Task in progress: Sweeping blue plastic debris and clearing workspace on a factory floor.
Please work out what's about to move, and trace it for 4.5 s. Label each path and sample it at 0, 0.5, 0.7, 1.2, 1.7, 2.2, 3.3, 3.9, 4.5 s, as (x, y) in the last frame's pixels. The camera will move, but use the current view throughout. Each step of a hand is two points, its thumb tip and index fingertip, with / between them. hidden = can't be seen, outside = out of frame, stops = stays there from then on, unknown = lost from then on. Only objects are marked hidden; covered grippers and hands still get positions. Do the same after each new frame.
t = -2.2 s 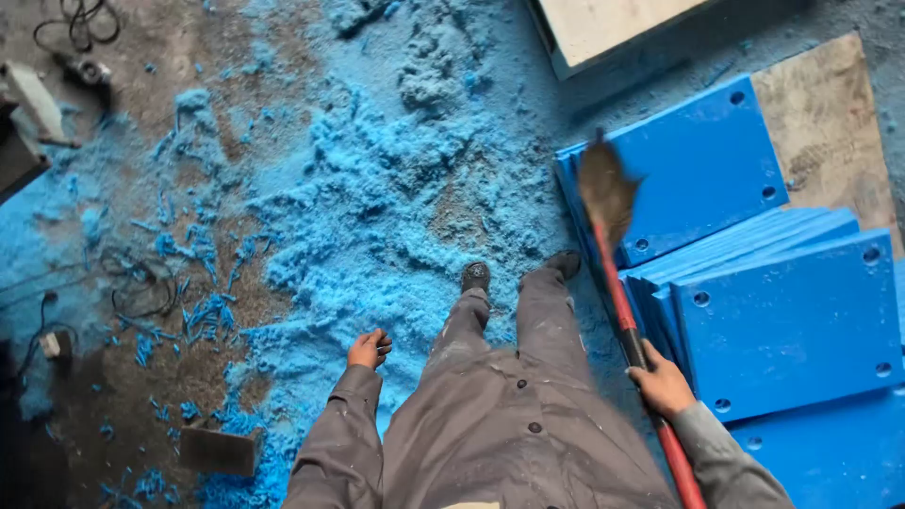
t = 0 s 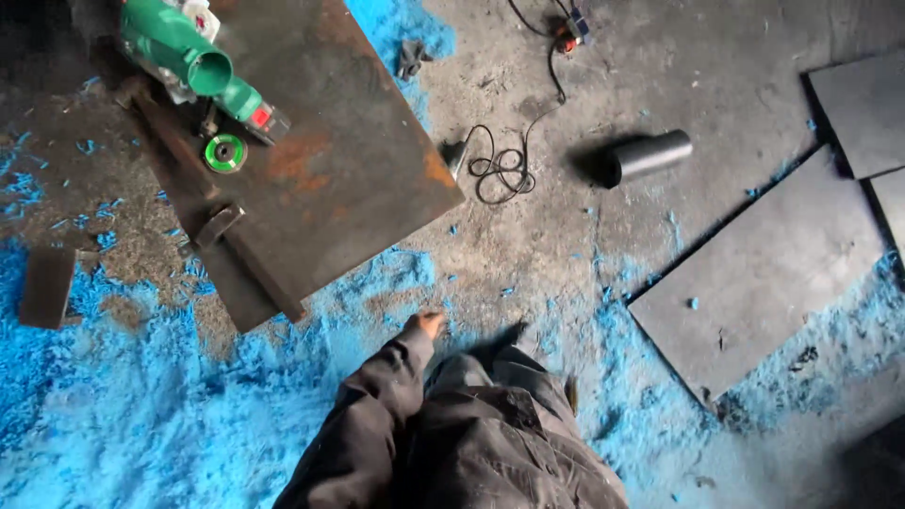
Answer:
grass broom with red handle: (571, 396) (644, 177) (637, 105) (635, 63) (644, 105) (632, 79) (674, 15) (668, 24) (675, 55)
blue extension socket box with orange plugs: (573, 31) (573, 31) (573, 31) (573, 31) (573, 31) outside outside (571, 8) (572, 36)
left hand: (449, 307)/(451, 301) (494, 195)/(496, 200) (509, 134)/(510, 139) (491, 121)/(489, 124) (545, 87)/(541, 92) (580, 3)/(584, 12) outside outside (554, 29)/(559, 28)
right hand: (598, 508)/(602, 492) (674, 228)/(679, 228) (671, 140)/(666, 145) (664, 91)/(667, 99) (674, 120)/(675, 123) (649, 87)/(652, 94) (686, 16)/(692, 15) (681, 20)/(690, 20) (693, 49)/(705, 51)

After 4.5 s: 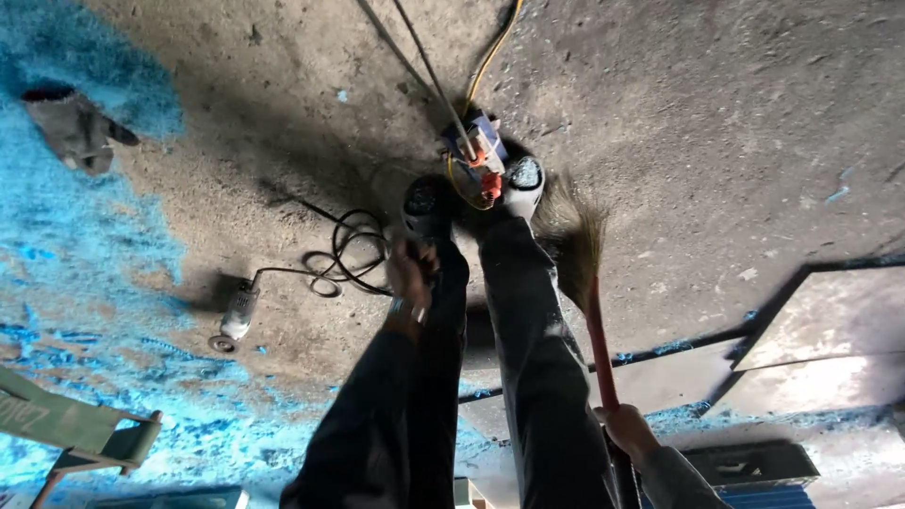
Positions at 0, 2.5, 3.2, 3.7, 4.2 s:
grass broom with red handle: (598, 339) (403, 369) outside hidden hidden
angle grinder with black cord: (236, 314) (190, 373) (194, 504) hidden hidden
left hand: (399, 239)/(413, 239) (223, 403)/(241, 409) outside unknown
right hand: (595, 409)/(605, 424) outside/(486, 494) unknown

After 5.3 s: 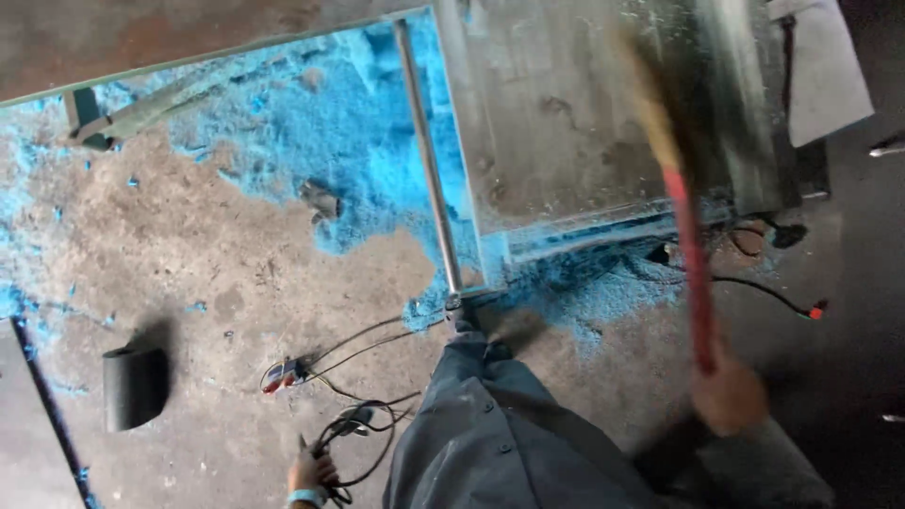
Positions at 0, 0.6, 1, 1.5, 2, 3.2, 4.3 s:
grass broom with red handle: (683, 219) (563, 103) (478, 91) (393, 54) outside outside (351, 343)
angle grinder with black cord: (359, 420) (352, 341) (351, 326) (390, 302) outside (636, 46) hidden
left hand: (315, 439)/(319, 451) (327, 413)/(333, 432) (346, 389)/(348, 389) (315, 377)/(346, 396) outside (621, 141)/(608, 154) (427, 507)/outside
right hand: (662, 364)/(673, 339) (581, 203)/(596, 156) (546, 163)/(536, 107) (453, 92)/(426, 51) (761, 19)/outside (792, 102)/(806, 48) (402, 345)/(386, 325)

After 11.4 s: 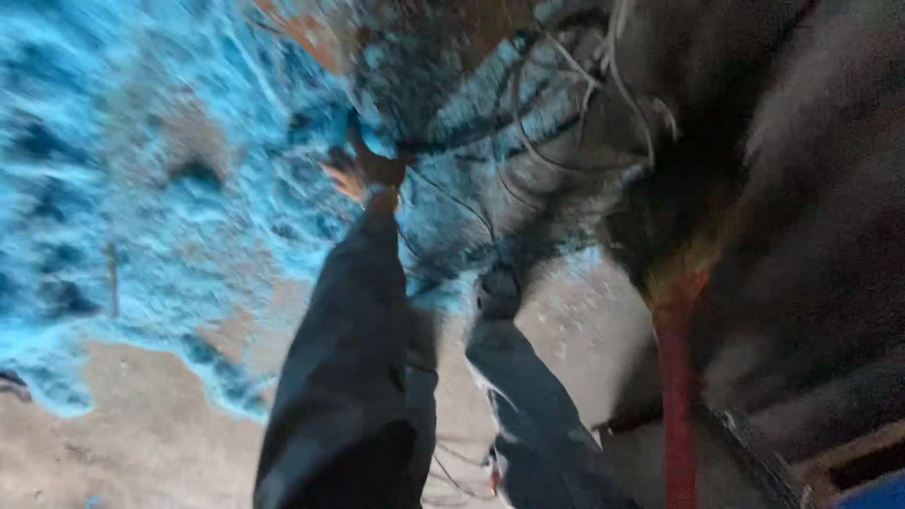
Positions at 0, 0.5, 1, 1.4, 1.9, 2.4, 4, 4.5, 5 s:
grass broom with red handle: hidden hidden (805, 415) (429, 347) (636, 230) (680, 328) hidden hidden hidden
tangled bundle of dusty cables: (389, 148) (280, 244) (109, 457) outside hidden hidden (392, 260) (331, 426) (355, 489)
left hand: (418, 152)/(376, 128) (366, 308)/(331, 298) (353, 378)/(303, 350) (409, 373)/(360, 339) (441, 443)/(388, 426) outside (403, 301)/(399, 304) (511, 402)/(496, 378) (425, 323)/(404, 321)

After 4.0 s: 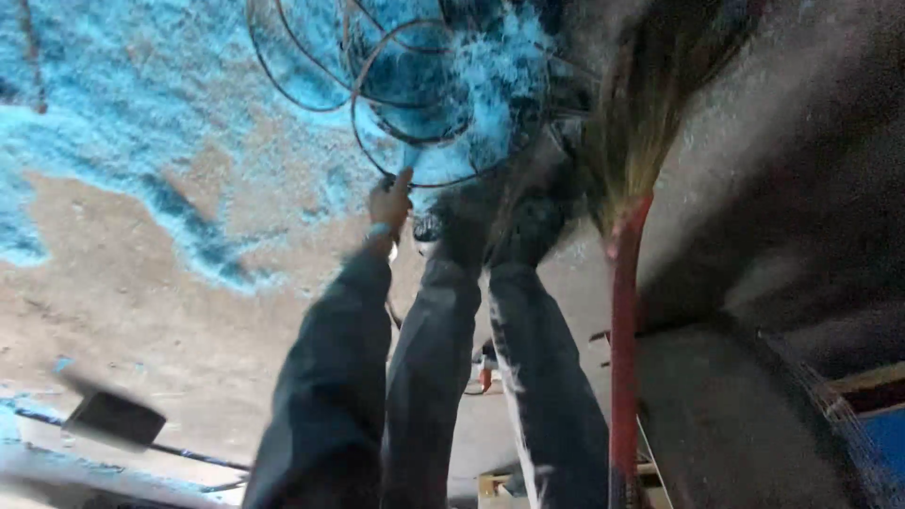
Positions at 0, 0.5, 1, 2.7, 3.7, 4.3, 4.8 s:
grass broom with red handle: hidden hidden hidden hidden (263, 505) outside hidden
tangled bundle of dusty cables: (410, 92) (283, 175) (334, 342) stops
left hand: (410, 187)/(403, 194) (539, 310)/(524, 279) (437, 207)/(411, 204) (378, 439)/(377, 427) outside outside outside

